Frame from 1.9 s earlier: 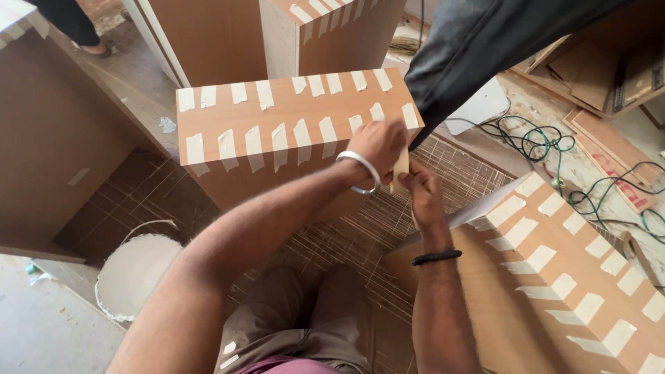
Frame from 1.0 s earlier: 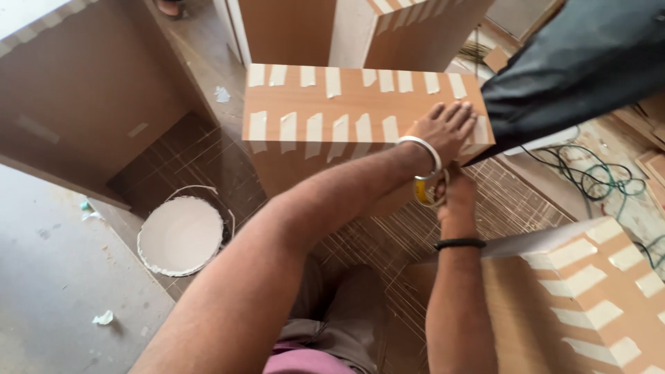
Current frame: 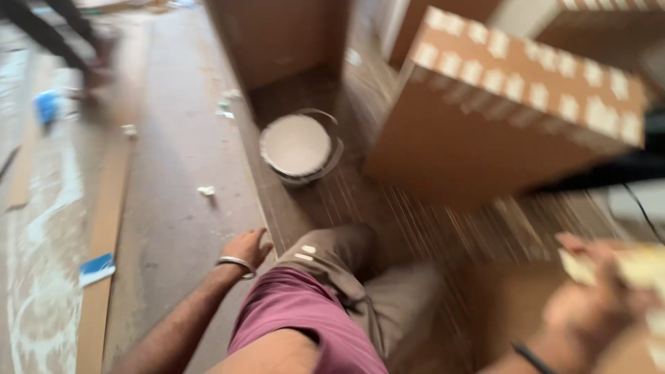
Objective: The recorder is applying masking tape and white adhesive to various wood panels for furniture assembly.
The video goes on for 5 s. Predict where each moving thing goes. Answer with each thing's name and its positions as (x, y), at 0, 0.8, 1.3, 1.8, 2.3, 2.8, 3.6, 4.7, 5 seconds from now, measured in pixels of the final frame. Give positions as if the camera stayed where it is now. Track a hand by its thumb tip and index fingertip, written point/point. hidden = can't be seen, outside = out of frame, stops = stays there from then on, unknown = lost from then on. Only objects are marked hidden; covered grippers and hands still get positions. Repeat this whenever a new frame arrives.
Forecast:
masking tape roll: (613, 268) outside outside outside outside outside outside outside outside
long laminate sheet: hidden outside outside outside outside outside outside (481, 369) outside
wooden drawer box: hidden outside outside outside outside outside outside (427, 330) (438, 336)
left hand: (273, 249)/(267, 232) (373, 353)/(374, 341) (330, 320)/(325, 308) (329, 292)/(314, 283) (314, 288)/(313, 285) (359, 336)/(346, 339) (388, 353)/outside (366, 267)/(373, 277) (363, 262)/(360, 281)
right hand: (610, 270)/(609, 269) outside outside outside outside outside outside outside outside

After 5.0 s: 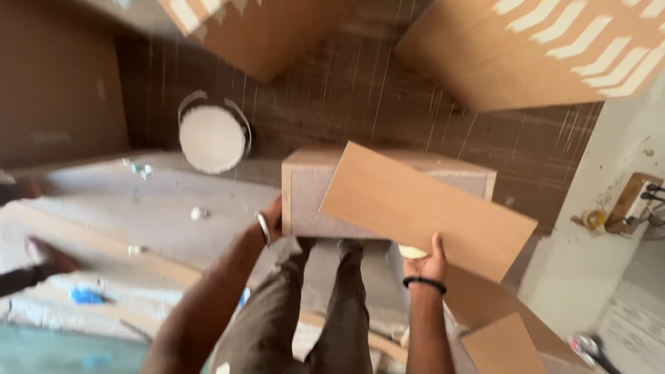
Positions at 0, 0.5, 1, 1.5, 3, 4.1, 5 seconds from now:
masking tape roll: (414, 250) (417, 244) (418, 243) (420, 240) (448, 148) (368, 121) (274, 364)
long laminate sheet: (428, 211) (468, 214) (443, 253) (345, 286) (361, 170) (326, 168) hidden
wooden drawer box: (379, 192) (381, 176) (259, 291) stops
left hand: (291, 188)/(311, 196) (285, 167)/(299, 172) (274, 193)/(280, 191) (299, 326)/(299, 343) (361, 167)/(358, 139) (314, 160)/(307, 134) (279, 351)/(273, 344)
right hand: (441, 236)/(432, 224) (440, 229)/(436, 217) (426, 255)/(429, 242) (414, 297)/(417, 287) (416, 164)/(431, 147) (362, 142)/(363, 124) outside

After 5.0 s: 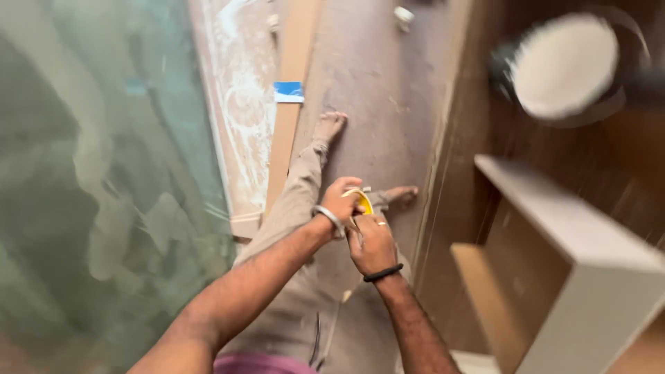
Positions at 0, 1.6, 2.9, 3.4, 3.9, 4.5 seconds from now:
masking tape roll: (359, 203) (328, 177) (339, 213) (337, 212) (329, 212) (327, 209)
blue glue spreader: (289, 92) (282, 82) hidden hidden hidden (515, 154)
left hand: (358, 196)/(362, 185) (329, 178)/(336, 172) (346, 205)/(352, 201) (344, 203)/(349, 200) (336, 204)/(343, 201) (334, 203)/(341, 199)
right hand: (354, 229)/(357, 221) (291, 79)/(296, 76) unknown

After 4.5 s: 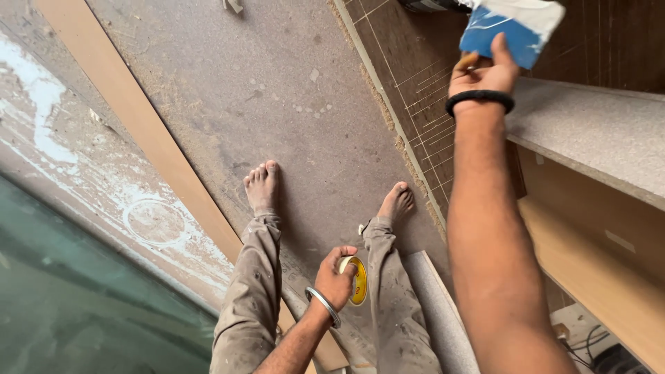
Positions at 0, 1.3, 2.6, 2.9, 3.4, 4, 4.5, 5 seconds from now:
masking tape roll: (353, 279) outside outside outside outside outside outside outside
long laminate sheet: hidden outside (663, 224) outside outside outside (640, 222) (619, 219)
blue glue spreader: (511, 29) outside outside outside outside (661, 229) (607, 245) outside
left hand: (354, 266)/(356, 253) (662, 191)/outside (622, 198)/outside (630, 200)/outside (616, 198)/outside (628, 197)/outside (608, 189)/outside (597, 185)/outside
right hand: (505, 31)/(494, 34) outside (657, 247)/(656, 246) outside outside (628, 261)/(663, 248) (590, 267)/(607, 264) (656, 275)/(658, 273)

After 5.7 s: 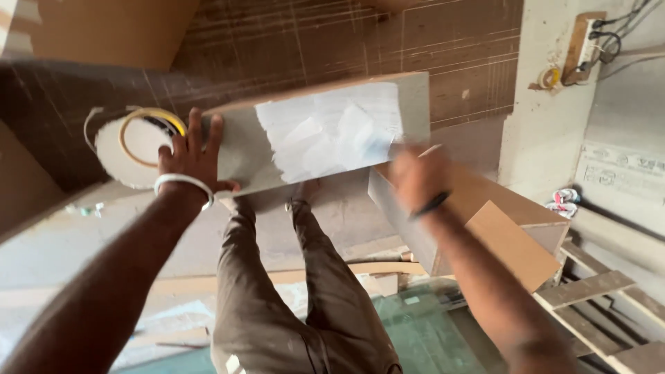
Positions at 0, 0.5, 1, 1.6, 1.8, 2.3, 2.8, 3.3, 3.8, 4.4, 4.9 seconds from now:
masking tape roll: (153, 137) (163, 140) (161, 138) (167, 137) (173, 140) (174, 134) (170, 132) (184, 140) (186, 139) (190, 135) (201, 132)
long laminate sheet: (317, 135) (320, 142) (317, 141) (321, 137) (322, 143) (326, 140) (325, 132) (336, 127) (338, 131) (344, 114) (341, 128)
blue glue spreader: (374, 146) (385, 120) (389, 121) (419, 136) (413, 114) (441, 165) (412, 102) (441, 76) (414, 59) (311, 163) (306, 163)
left hand: (238, 193)/(216, 116) (245, 195)/(225, 120) (242, 194)/(224, 120) (242, 194)/(225, 119) (246, 196)/(230, 124) (249, 191)/(236, 118) (248, 187)/(232, 113) (257, 189)/(236, 116) (259, 189)/(240, 118) (265, 184)/(242, 112) (271, 185)/(250, 113)
right hand: (402, 159)/(394, 146) (405, 141)/(395, 125) (420, 130)/(401, 122) (439, 140)/(427, 131) (435, 116)/(422, 110) (454, 181)/(450, 173) (409, 123)/(412, 119) (425, 94)/(433, 90) (402, 84)/(408, 81) (328, 180)/(331, 163) (321, 173)/(323, 167)

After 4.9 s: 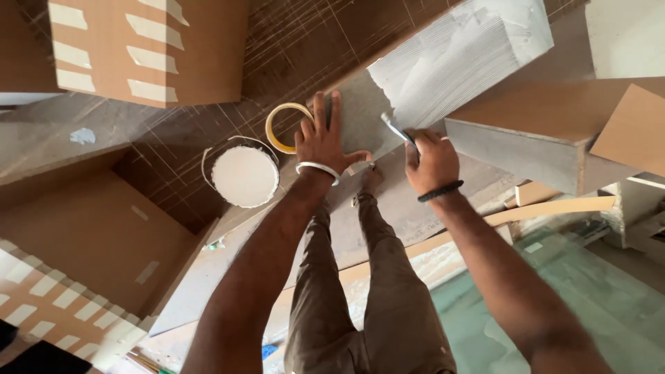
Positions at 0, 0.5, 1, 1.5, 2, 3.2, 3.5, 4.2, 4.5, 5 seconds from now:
masking tape roll: (291, 128) (292, 111) (301, 105) (298, 110) (345, 181) (361, 199) (359, 200) (365, 203) hidden hidden
long laminate sheet: (436, 78) (443, 89) (451, 97) (456, 109) (453, 111) (456, 115) (449, 116) (438, 124) (420, 124) (423, 121)
blue glue spreader: (398, 130) (416, 116) (465, 96) (359, 190) (460, 100) (409, 120) (366, 137) (384, 160) (353, 187) (333, 229)
left hand: (369, 163)/(332, 93) (346, 145)/(350, 96) (344, 128)/(358, 110) (348, 128)/(360, 112) (341, 136)/(344, 145) (348, 160)/(378, 171) (345, 161)/(378, 169) (350, 159)/(383, 164) (353, 160)/(377, 169) (350, 146)/(387, 151)
right hand: (418, 136)/(418, 128) (425, 130)/(425, 120) (469, 115)/(473, 110) (382, 200)/(373, 186) (463, 117)/(464, 107) (413, 137)/(415, 130) (375, 155)/(377, 149) (394, 170)/(391, 160) (366, 192)/(358, 178) (352, 227)/(335, 215)

